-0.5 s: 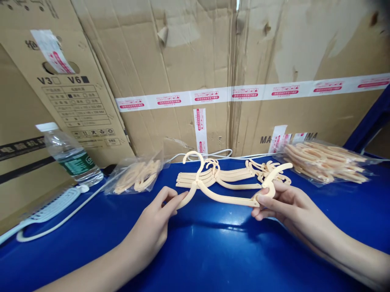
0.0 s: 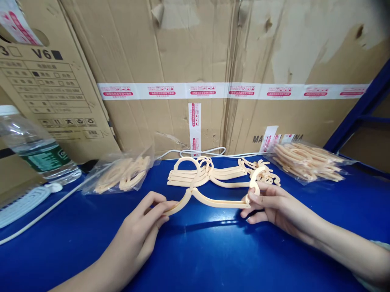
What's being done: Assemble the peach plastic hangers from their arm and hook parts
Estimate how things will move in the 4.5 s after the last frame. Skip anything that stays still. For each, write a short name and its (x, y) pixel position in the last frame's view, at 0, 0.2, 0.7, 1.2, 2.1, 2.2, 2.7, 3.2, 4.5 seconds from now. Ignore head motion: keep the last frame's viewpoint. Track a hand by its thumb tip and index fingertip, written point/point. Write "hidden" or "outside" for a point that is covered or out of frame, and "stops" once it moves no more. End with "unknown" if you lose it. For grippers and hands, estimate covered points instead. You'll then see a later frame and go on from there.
peach plastic hanger body: (191, 190) (191, 189) (195, 195) (195, 196) (193, 182) (198, 186) (208, 213) (207, 200) (203, 200)
peach hooked hanger end piece: (254, 180) (254, 180) (255, 182) (256, 183) (266, 183) (272, 183) (281, 212) (280, 210) (276, 211)
left hand: (164, 212)/(178, 208) (163, 211)/(177, 206) (165, 213)/(181, 205) (165, 215)/(182, 205) (166, 211)/(180, 202) (165, 211)/(179, 203) (170, 220)/(185, 221) (165, 210)/(178, 209) (165, 214)/(175, 211)
right hand: (244, 194)/(250, 199) (246, 192)/(251, 196) (247, 192)/(252, 196) (247, 197)/(257, 201) (271, 170)/(264, 169) (274, 172)/(269, 175) (283, 202)/(286, 208) (285, 205)/(288, 208) (243, 192)/(240, 188)

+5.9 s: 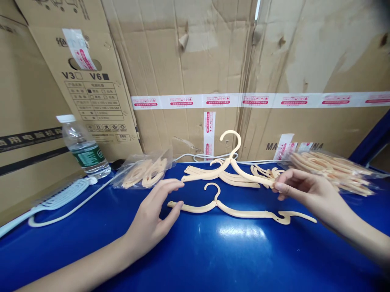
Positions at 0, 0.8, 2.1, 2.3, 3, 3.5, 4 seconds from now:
peach plastic hanger body: (231, 159) (220, 186) (218, 181) (217, 180) (222, 184) (223, 187) (222, 178)
peach hooked hanger end piece: hidden (282, 184) (267, 166) (281, 166) (281, 183) (280, 186) (286, 182)
left hand: (178, 199)/(185, 185) (184, 204)/(187, 203) (183, 201)/(186, 200) (183, 201)/(186, 201) (182, 200)/(184, 200) (182, 201)/(184, 200) (183, 203)/(187, 201)
right hand: (272, 186)/(278, 189) (282, 177)/(281, 181) (278, 178)/(275, 175) (273, 184)/(271, 180) (273, 187)/(274, 192) (273, 196)/(278, 197) (268, 197)/(278, 197)

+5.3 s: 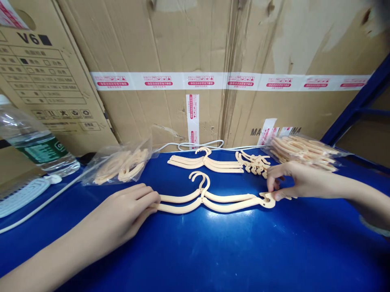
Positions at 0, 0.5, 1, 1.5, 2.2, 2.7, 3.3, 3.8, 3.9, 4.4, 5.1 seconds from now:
peach hooked hanger end piece: (269, 204) (269, 204) (268, 199) (268, 196) (268, 196) (263, 196) (269, 195) stops
peach hooked hanger end piece: (271, 196) (265, 198) (266, 192) (266, 191) (267, 191) (262, 190) (265, 188) stops
left hand: (156, 204)/(155, 212) (155, 204)/(156, 206) (162, 204)/(172, 199) (163, 206)/(172, 200) (164, 206)/(173, 200) (162, 204)/(169, 199) stops
right hand: (269, 197)/(273, 198) (256, 198)/(254, 193) (247, 202)/(246, 201) (251, 198)/(249, 197) (249, 198)/(247, 196) (247, 198)/(244, 197) (260, 161)/(261, 170) (255, 165)/(258, 172) (255, 165)/(257, 172) (253, 169)/(250, 171) (253, 170)/(248, 171)

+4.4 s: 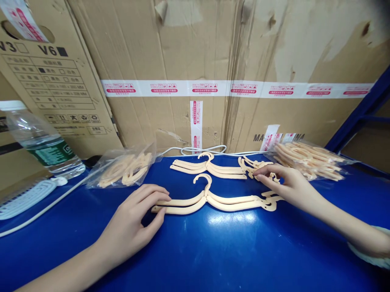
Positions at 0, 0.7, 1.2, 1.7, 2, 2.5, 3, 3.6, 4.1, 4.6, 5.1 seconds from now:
peach plastic hanger body: (207, 169) (207, 169) (207, 169) (208, 169) (207, 169) (208, 165) (215, 151) (193, 187) (192, 192) stops
peach hooked hanger end piece: hidden hidden hidden hidden hidden hidden hidden hidden (255, 173) (253, 164) (256, 166)
left hand: (163, 206)/(170, 202) (163, 207)/(171, 203) (163, 208)/(172, 204) (164, 208)/(173, 206) (164, 209)/(173, 207) (162, 209)/(173, 207) (162, 202)/(163, 174) (166, 208)/(180, 203) (164, 207)/(182, 208) stops
right hand: (257, 176)/(254, 178) (256, 177)/(252, 178) (253, 177)/(248, 177) (245, 177)/(241, 177) (243, 178)/(242, 180) (246, 182)/(253, 185) (256, 181)/(265, 185) (245, 199)/(254, 203) (256, 178)/(249, 172) (254, 173)/(249, 178) (271, 165)/(264, 166)

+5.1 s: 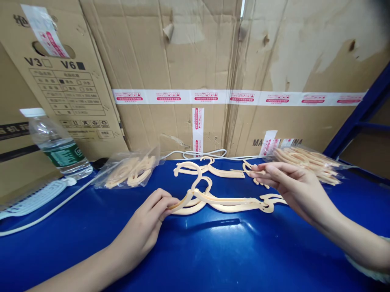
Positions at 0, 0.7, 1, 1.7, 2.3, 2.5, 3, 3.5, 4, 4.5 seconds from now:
peach plastic hanger body: (193, 191) (192, 191) (192, 193) (195, 198) (195, 190) (195, 185) (201, 196) (206, 208) (208, 206) (207, 201)
peach hooked hanger end piece: (252, 169) (260, 173) (263, 180) (255, 182) (260, 180) (262, 178) (270, 171) (278, 210) (275, 207) (273, 204)
left hand: (167, 206)/(182, 208) (167, 206)/(182, 207) (166, 206)/(181, 207) (167, 207)/(184, 207) (166, 211)/(184, 211) (170, 211)/(186, 205) (175, 215)/(181, 212) (177, 222)/(183, 224) (173, 216)/(183, 219) (173, 215)/(185, 211)
right hand: (266, 168)/(260, 169) (251, 188)/(252, 187) (248, 193)/(255, 192) (248, 196)/(252, 199) (245, 201)/(255, 199) (248, 190)/(255, 193) (267, 171)/(262, 172) (280, 210)/(279, 210) (280, 205)/(280, 207) (277, 203)/(281, 205)

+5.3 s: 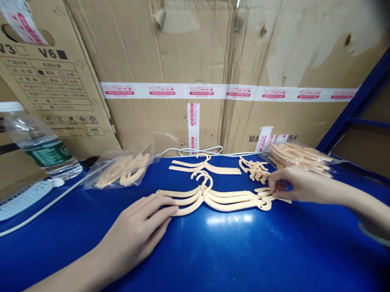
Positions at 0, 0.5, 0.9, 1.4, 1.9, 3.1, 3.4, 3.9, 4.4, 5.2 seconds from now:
peach plastic hanger body: (205, 165) (205, 165) (205, 165) (205, 165) (205, 165) (205, 165) (205, 165) (214, 150) (200, 178) (201, 184)
left hand: (168, 215)/(180, 211) (167, 213)/(177, 201) (167, 214)/(177, 202) (166, 212)/(176, 201) (166, 212)/(176, 202) (167, 212)/(178, 204) (165, 212)/(178, 203) (162, 208)/(172, 196) (163, 208)/(176, 193) (168, 210)/(183, 197)
right hand: (273, 195)/(277, 197) (265, 187)/(272, 190) (262, 182)/(267, 185) (262, 176)/(267, 180) (268, 164)/(272, 167) (237, 177)/(233, 177) (235, 176)/(238, 179) (248, 172)/(257, 174) (243, 193)/(255, 195) (255, 170)/(246, 171)

